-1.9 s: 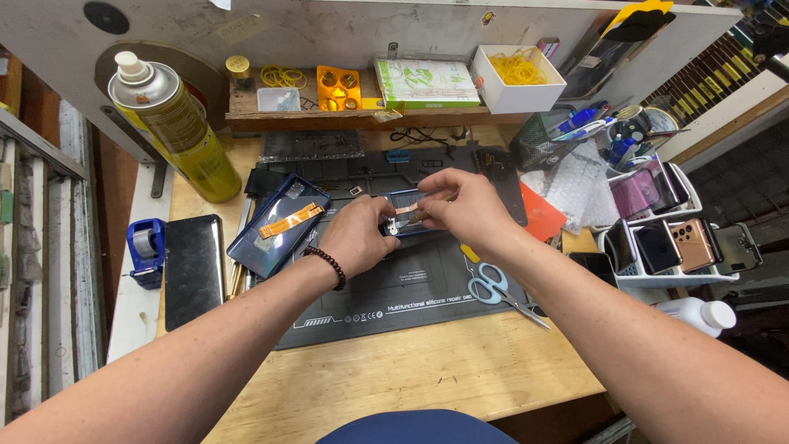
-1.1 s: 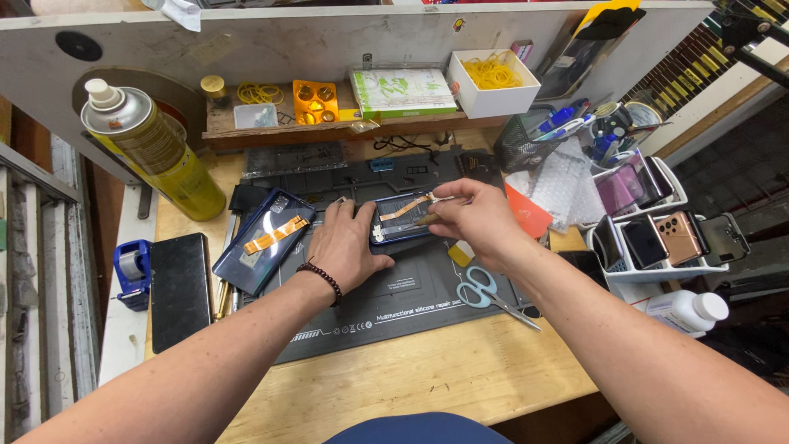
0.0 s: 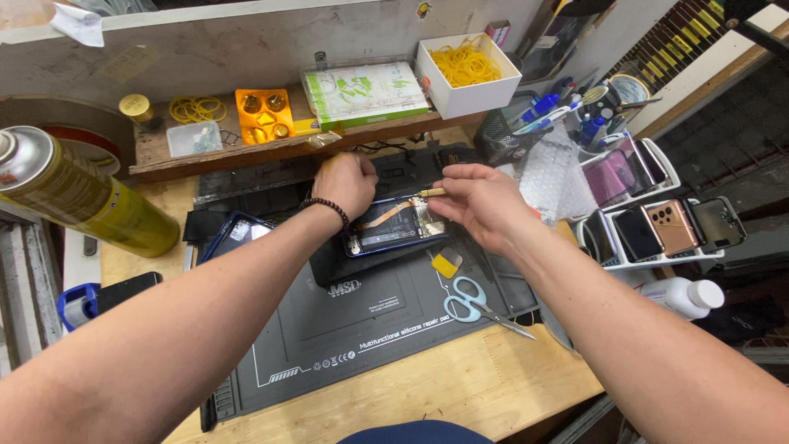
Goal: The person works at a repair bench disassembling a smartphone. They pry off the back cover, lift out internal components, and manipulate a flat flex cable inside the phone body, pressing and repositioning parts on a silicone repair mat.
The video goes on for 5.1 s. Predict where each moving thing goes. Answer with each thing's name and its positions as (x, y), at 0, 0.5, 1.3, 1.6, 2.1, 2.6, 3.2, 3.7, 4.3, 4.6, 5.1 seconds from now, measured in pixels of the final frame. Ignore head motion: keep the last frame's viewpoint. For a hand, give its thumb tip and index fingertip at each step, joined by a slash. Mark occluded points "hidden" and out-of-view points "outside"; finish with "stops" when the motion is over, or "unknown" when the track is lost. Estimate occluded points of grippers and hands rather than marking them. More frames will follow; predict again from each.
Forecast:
small brass screwdriver: (430, 192) (435, 205) (361, 217) (361, 218) (359, 218) hidden hidden hidden (352, 212) (370, 218) (400, 202)
left hand: (372, 176)/(372, 174) (375, 178)/(373, 179) (359, 263)/(326, 194) (358, 260)/(334, 209) (359, 260)/(335, 200) (359, 261)/(338, 218) (360, 259)/(343, 213) (360, 261)/(344, 225) (359, 260)/(336, 201) (354, 247)/(328, 203) (367, 212)/(364, 213)
right hand: (448, 181)/(445, 171) (452, 194)/(451, 184) (361, 211)/(356, 196) (364, 208)/(356, 193) (362, 208)/(356, 194) (338, 219)/(318, 206) (337, 218)/(341, 208) (334, 212)/(319, 208) (356, 208)/(334, 196) (382, 197)/(373, 176) (416, 190)/(412, 171)

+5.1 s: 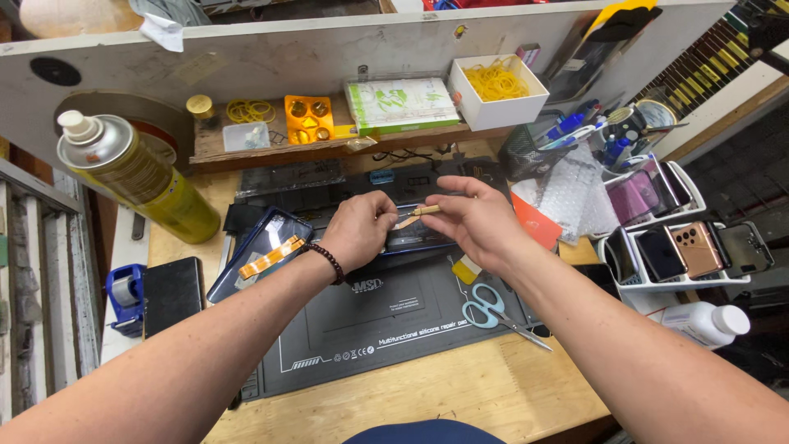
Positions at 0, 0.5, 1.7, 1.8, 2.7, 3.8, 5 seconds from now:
small brass screwdriver: (425, 210) (495, 218) hidden hidden hidden (442, 271) (442, 271)
black metal tweezers: hidden hidden hidden hidden hidden (472, 213) (394, 239)
left hand: (394, 217)/(391, 218) (394, 187)/(399, 189) (380, 259)/(370, 207) (380, 250)/(372, 209) (383, 264)/(371, 207) stops
right hand: (442, 198)/(439, 181) (498, 206)/(500, 187) (377, 222)/(372, 231) (367, 230)/(363, 241) (501, 215)/(503, 216) (480, 213)/(470, 210) (398, 240)/(394, 230)

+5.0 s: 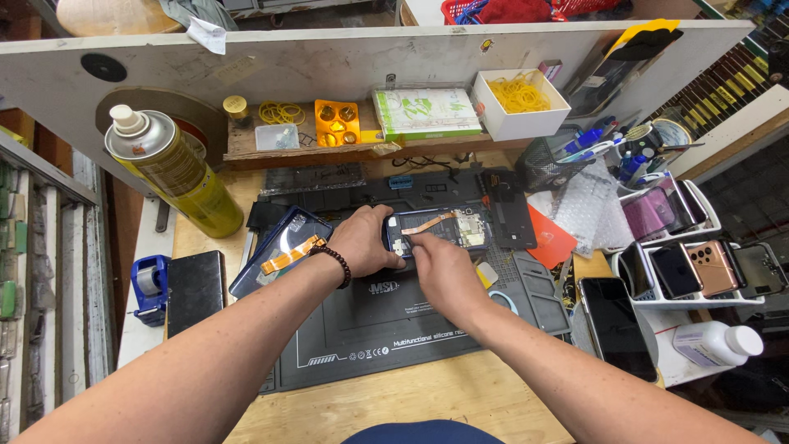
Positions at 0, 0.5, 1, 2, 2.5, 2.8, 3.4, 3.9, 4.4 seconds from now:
black metal tweezers: (412, 244) (418, 245) (416, 237) (425, 223) (437, 219) (437, 223) (469, 225) (475, 210) (491, 219)
small black phone speaker module: (394, 236) (394, 236) (394, 236) (378, 227) (370, 222) (383, 181) (412, 185) (409, 186) (405, 186)
left hand: (401, 269)/(388, 210) (401, 269)/(390, 211) (406, 266)/(395, 209) (414, 236)/(388, 210) (367, 224)/(365, 205) (371, 197)/(374, 184) (403, 199)/(408, 189) (468, 211)/(461, 226) (430, 227)/(422, 232)
right hand: (416, 245)/(413, 236) (424, 246)/(412, 245) (427, 245)/(420, 236) (436, 224)/(434, 229) (444, 222)/(437, 233) (443, 224)/(436, 233) (471, 204)/(465, 207) (485, 194)/(472, 195) (494, 213)/(485, 214)

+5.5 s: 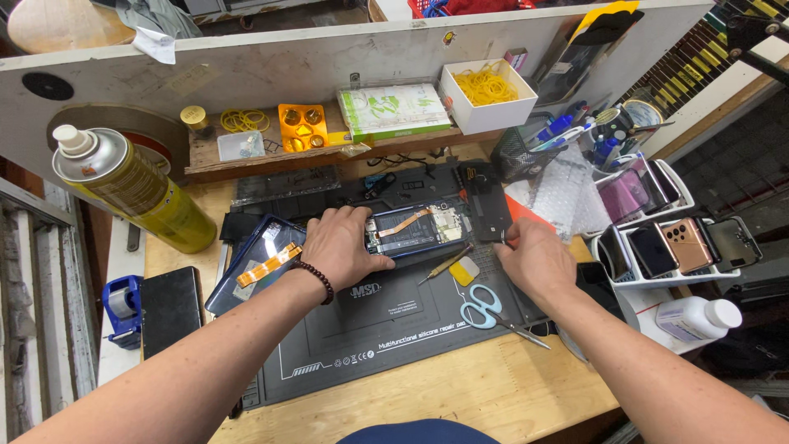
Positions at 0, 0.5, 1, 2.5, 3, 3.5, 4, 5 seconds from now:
black metal tweezers: (504, 245) (496, 248) (488, 245) (500, 269) stops
right hand: (498, 249)/(514, 240) (494, 256)/(507, 254) (481, 247)/(491, 235) (409, 265)/(404, 230) (416, 280)/(408, 231) (415, 279)/(407, 232) (415, 281)/(409, 232) (435, 227)/(443, 207)

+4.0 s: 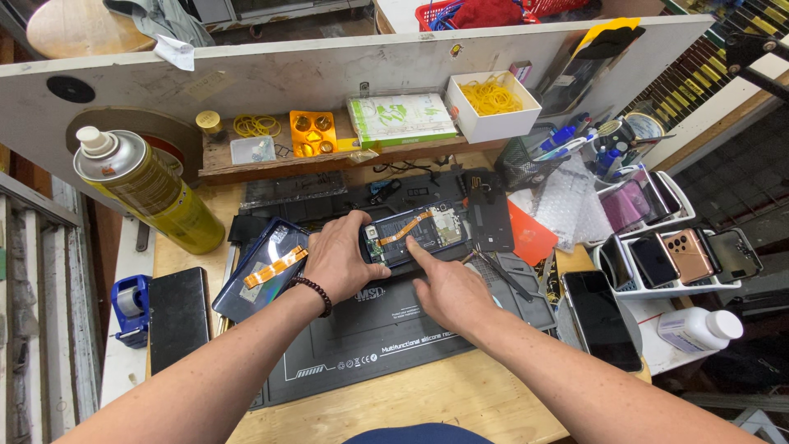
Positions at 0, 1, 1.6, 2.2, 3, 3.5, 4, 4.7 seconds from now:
small brass screwdriver: (469, 258) (469, 258) (469, 258) (469, 258) (469, 258) (469, 258) (444, 271) (479, 226)
left hand: (388, 276)/(368, 222) (385, 274)/(364, 223) (387, 274)/(365, 224) (386, 275)/(365, 225) (427, 263)/(404, 205) (420, 280)/(404, 216) (411, 282)/(396, 227) (410, 282)/(397, 226)
right hand: (419, 286)/(413, 237) (440, 233)/(447, 214) (436, 218)/(448, 212) (429, 222)/(433, 211) (496, 273)/(497, 259) (475, 265)/(471, 258) (471, 263)/(462, 245) (489, 207)/(489, 210)

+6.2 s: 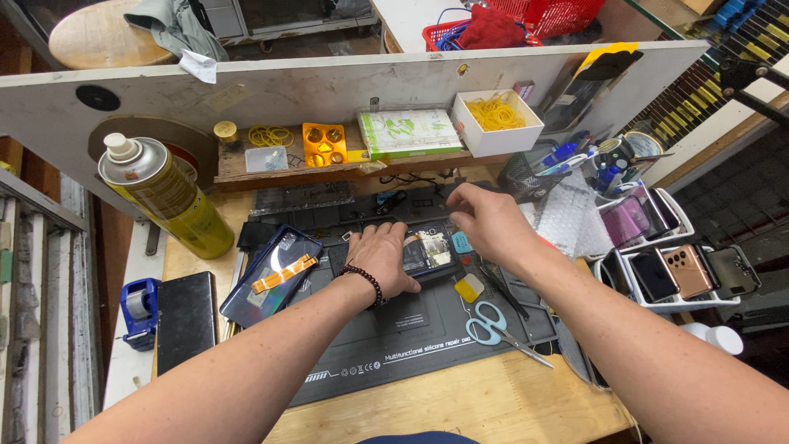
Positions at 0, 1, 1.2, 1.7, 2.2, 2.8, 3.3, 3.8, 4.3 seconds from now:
small brass screwdriver: (449, 207) (468, 220) (467, 220) (446, 229) (483, 247) (477, 276) (477, 276) hidden hidden
black metal tweezers: (502, 287) (502, 287) (502, 287) (502, 287) (502, 287) (502, 287) (484, 256) (462, 259) (457, 259)
left hand: (417, 293)/(403, 236) (417, 292)/(403, 236) (417, 293)/(402, 236) (416, 292)/(403, 235) (416, 293)/(403, 235) (416, 293)/(402, 234) (421, 295)/(407, 222) (441, 276)/(422, 229) (440, 276)/(421, 230)
right hand: (455, 217)/(454, 203) (470, 219)/(466, 200) (471, 220)/(467, 200) (448, 223)/(449, 206) (484, 230)/(486, 193) (486, 263)/(489, 251) (479, 253)/(481, 247) (455, 263)/(455, 257) (454, 260)/(455, 251)

